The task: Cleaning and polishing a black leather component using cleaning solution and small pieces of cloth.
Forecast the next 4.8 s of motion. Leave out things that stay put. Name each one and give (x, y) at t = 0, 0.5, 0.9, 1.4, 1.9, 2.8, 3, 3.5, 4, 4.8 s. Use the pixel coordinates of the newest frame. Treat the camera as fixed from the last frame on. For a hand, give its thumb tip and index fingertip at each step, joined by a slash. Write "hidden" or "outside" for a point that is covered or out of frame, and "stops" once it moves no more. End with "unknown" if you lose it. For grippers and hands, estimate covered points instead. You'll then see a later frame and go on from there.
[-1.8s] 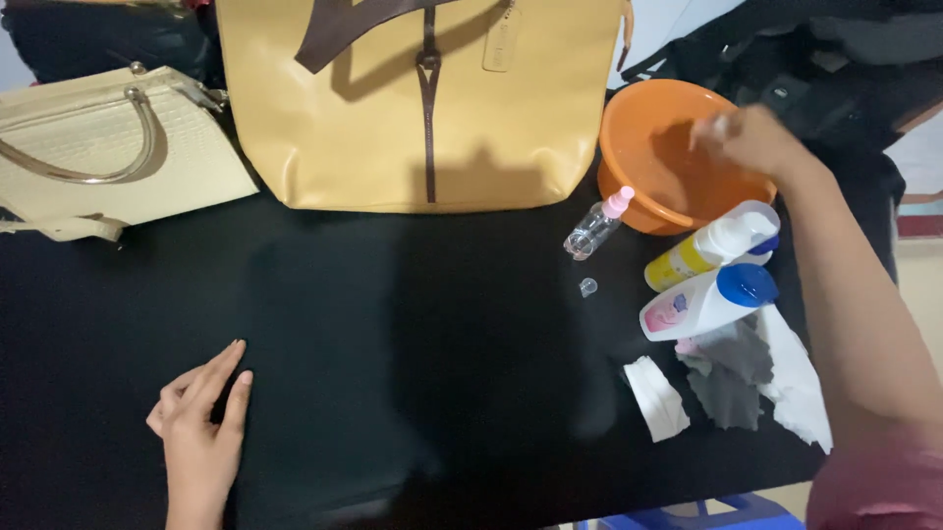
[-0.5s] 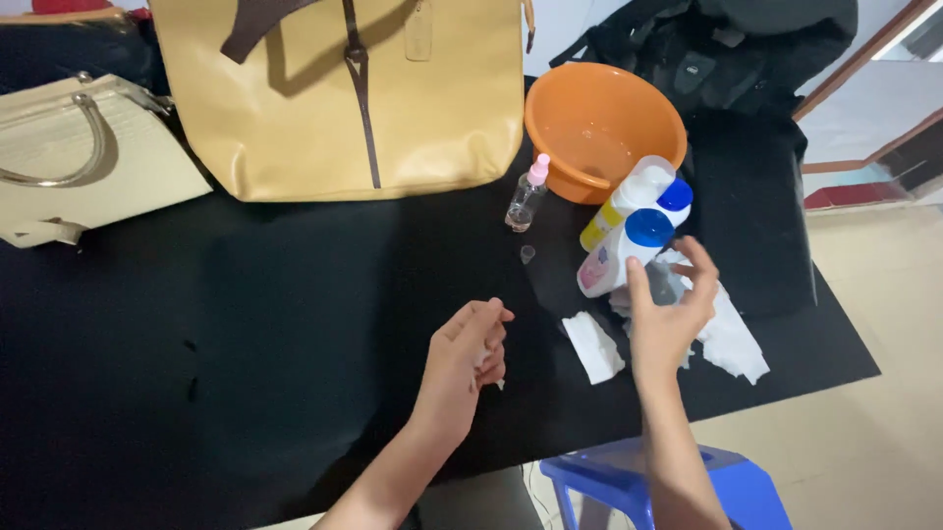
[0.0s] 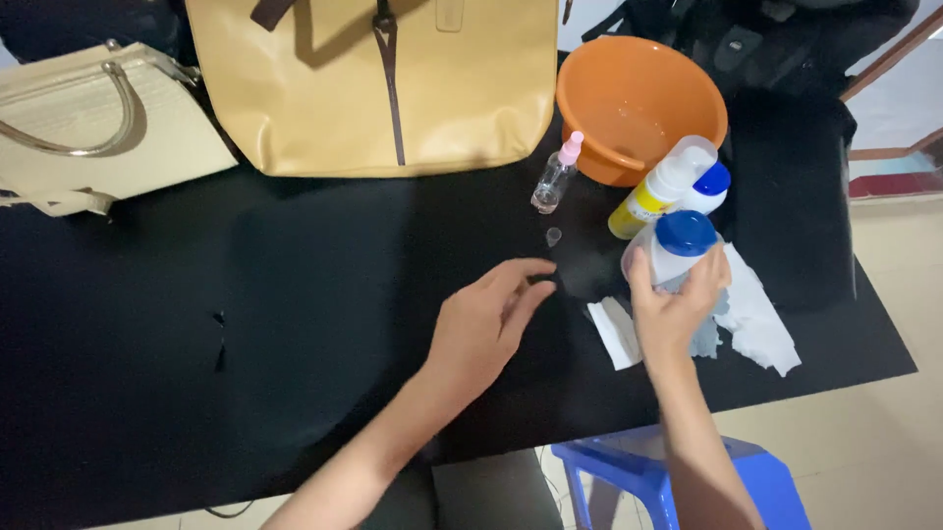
white bottle with blue flip cap and pink label: (669, 253) (581, 318) (564, 334) (686, 277) (717, 81) (687, 99) (700, 82) (690, 95) (692, 88) (742, 40)
small ragged white cloth: (505, 329) (501, 311) (497, 295) (479, 301) (473, 356) (471, 356) (484, 322) hidden hidden outside
left hand: (545, 286)/(550, 272) (564, 301)/(546, 269) (515, 238)/(531, 281) (467, 253)/(500, 259) (489, 320)/(505, 333) (483, 317)/(507, 334) (532, 325)/(543, 331) (610, 86)/(629, 60) (631, 94)/(651, 63) outside
right hand: (639, 242)/(675, 233) (554, 344)/(566, 295) (543, 361)/(546, 316) (636, 287)/(666, 259) (702, 99)/(703, 48) (680, 114)/(672, 73) (679, 103)/(687, 56) (673, 115)/(680, 69) (677, 113)/(690, 61) (715, 50)/(731, 34)

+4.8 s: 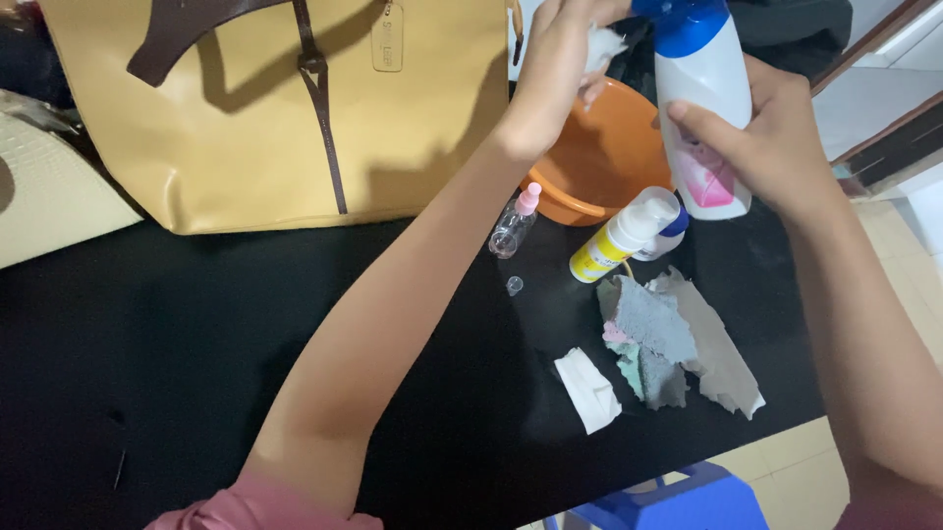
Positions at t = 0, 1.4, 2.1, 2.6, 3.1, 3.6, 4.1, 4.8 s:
white bottle with blue flip cap and pink label: (704, 106) (578, 320) (589, 285) (601, 274) stops
small ragged white cloth: (601, 50) hidden (435, 344) (463, 357) (440, 351) (476, 366) (473, 372) (411, 362)
left hand: outside/(628, 5) (539, 289)/(553, 226) (419, 305)/(459, 276) (462, 367)/(449, 313) (438, 358)/(443, 338) (462, 388)/(427, 369) (434, 400)/(417, 394) (400, 331)/(405, 337)
right hand: (675, 112)/(688, 91) (545, 310)/(556, 272) (570, 284)/(596, 268) (609, 289)/(677, 268) (433, 362)/(430, 341) (478, 367)/(483, 355) (527, 338)/(521, 341) (455, 354)/(441, 303)

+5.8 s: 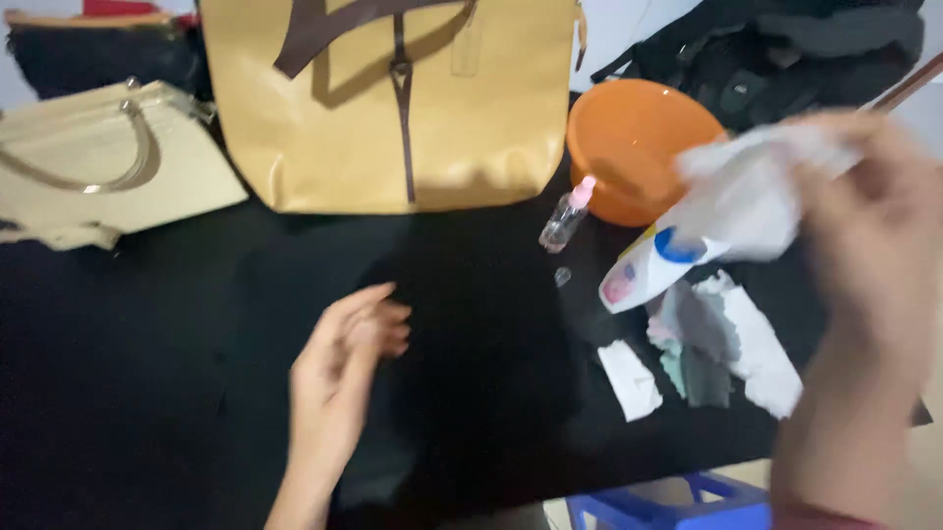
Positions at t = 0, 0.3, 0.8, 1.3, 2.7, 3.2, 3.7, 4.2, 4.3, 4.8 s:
small ragged white cloth: (754, 188) (677, 132) (633, 174) (615, 181) (621, 184) (618, 179) (613, 176) (629, 179) (636, 162) (632, 168)
left hand: (372, 324)/(387, 293) (239, 385)/(254, 357) unknown
right hand: (782, 157)/(797, 137) (688, 121)/(676, 120) (636, 187)/(610, 182) (620, 196)/(615, 186) (624, 184)/(616, 182) (619, 188)/(612, 189) (624, 189)/(619, 192) (624, 165)/(633, 177) (635, 138)/(644, 159) (627, 183)/(615, 174)

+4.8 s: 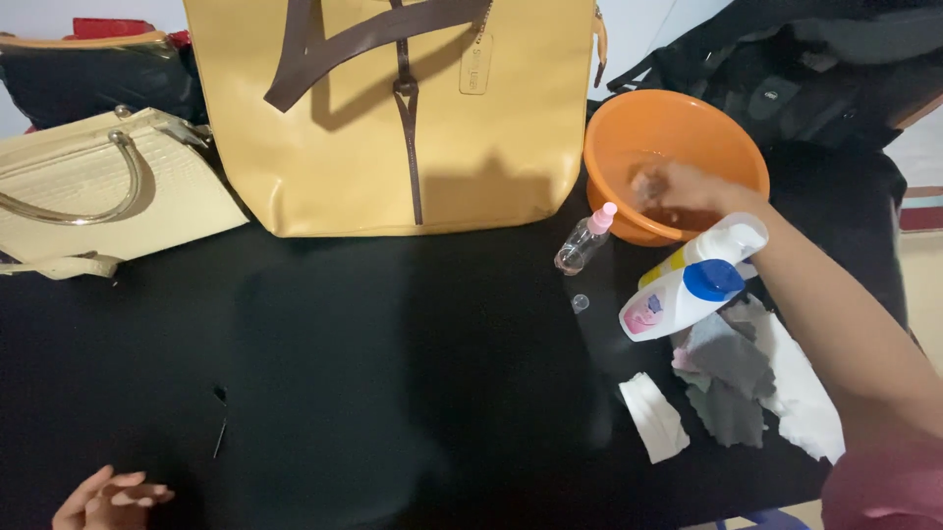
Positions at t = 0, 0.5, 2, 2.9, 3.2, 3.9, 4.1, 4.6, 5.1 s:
small ragged white cloth: (647, 187) (632, 191) hidden (681, 183) hidden hidden hidden (666, 140) (392, 410)
left hand: (107, 523)/(110, 462) (103, 501)/(114, 465) (101, 495)/(123, 460) (104, 483)/(122, 464) (109, 493)/(122, 468) (101, 488)/(116, 461) (94, 480)/(110, 458) (182, 461)/(199, 439) (395, 419)/(412, 434)
right hand: (642, 203)/(629, 193) (639, 207)/(618, 189) (695, 85)/(705, 128) (672, 170)/(663, 179) (653, 112)/(682, 166) (689, 149)/(669, 165) (694, 132)/(680, 146) (683, 118)/(679, 125) (407, 422)/(395, 399)

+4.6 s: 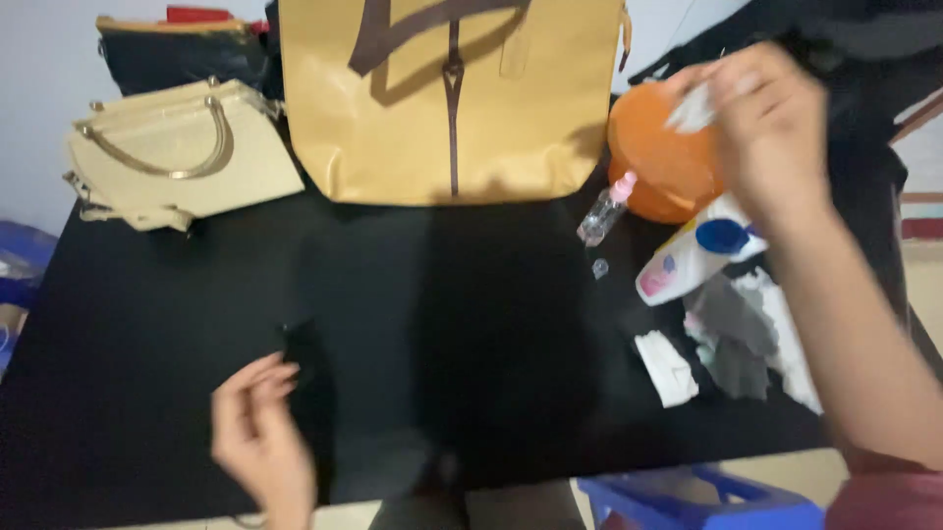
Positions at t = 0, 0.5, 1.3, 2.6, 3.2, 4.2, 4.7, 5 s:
small ragged white cloth: (693, 109) (447, 340) (473, 318) (445, 330) (465, 320) (471, 336) (471, 356) (436, 328)
left hand: (265, 379)/(277, 363) (451, 346)/(463, 362) (417, 340)/(425, 332) (417, 293)/(431, 294) (406, 325)/(432, 310) (440, 336)/(454, 308) (458, 347)/(463, 347) (417, 330)/(434, 328)
right hand: (708, 89)/(705, 95) (459, 351)/(448, 334) (510, 292)/(512, 290) (476, 307)/(454, 313) (498, 310)/(489, 311) (516, 307)/(508, 326) (466, 329)/(460, 267) (450, 370)/(422, 352)

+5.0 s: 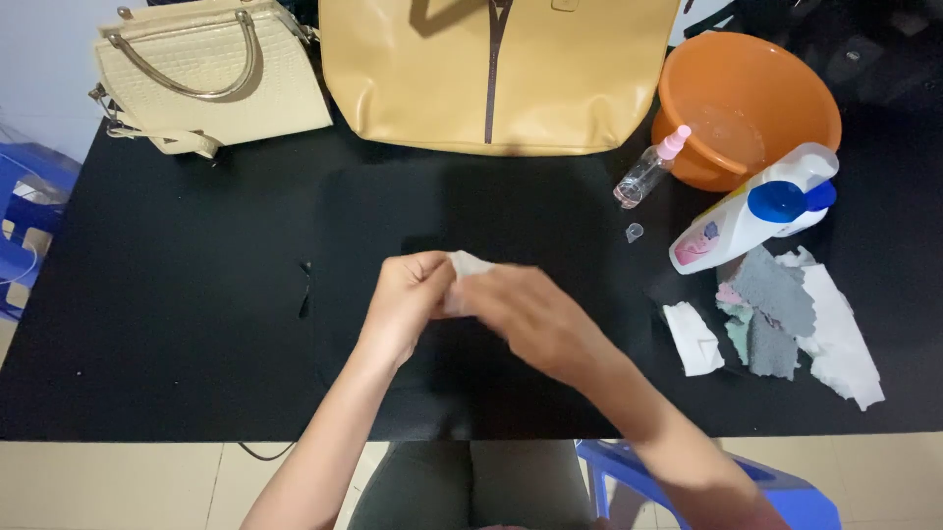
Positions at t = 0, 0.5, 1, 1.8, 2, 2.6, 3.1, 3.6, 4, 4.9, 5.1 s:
small ragged white cloth: (466, 271) (480, 294) (537, 248) (389, 342) (464, 316) (619, 287) (332, 363) (352, 363) (366, 358) (545, 343) (557, 342)
left hand: (443, 275)/(459, 275) (450, 280)/(480, 258) (360, 287)/(365, 275) (324, 365)/(316, 367) (320, 363)/(312, 366) (324, 365)/(315, 366) (324, 369)/(327, 368) (330, 359)/(326, 366) stops
right hand: (480, 310)/(455, 288) (487, 289)/(485, 258) (542, 254)/(540, 241) (416, 383)/(378, 360) (487, 362)/(452, 333) (622, 320)/(602, 283) (350, 406)/(325, 362) (306, 443)/(337, 359) (326, 435)/(357, 353) (513, 388)/(534, 332) (532, 387)/(547, 333)

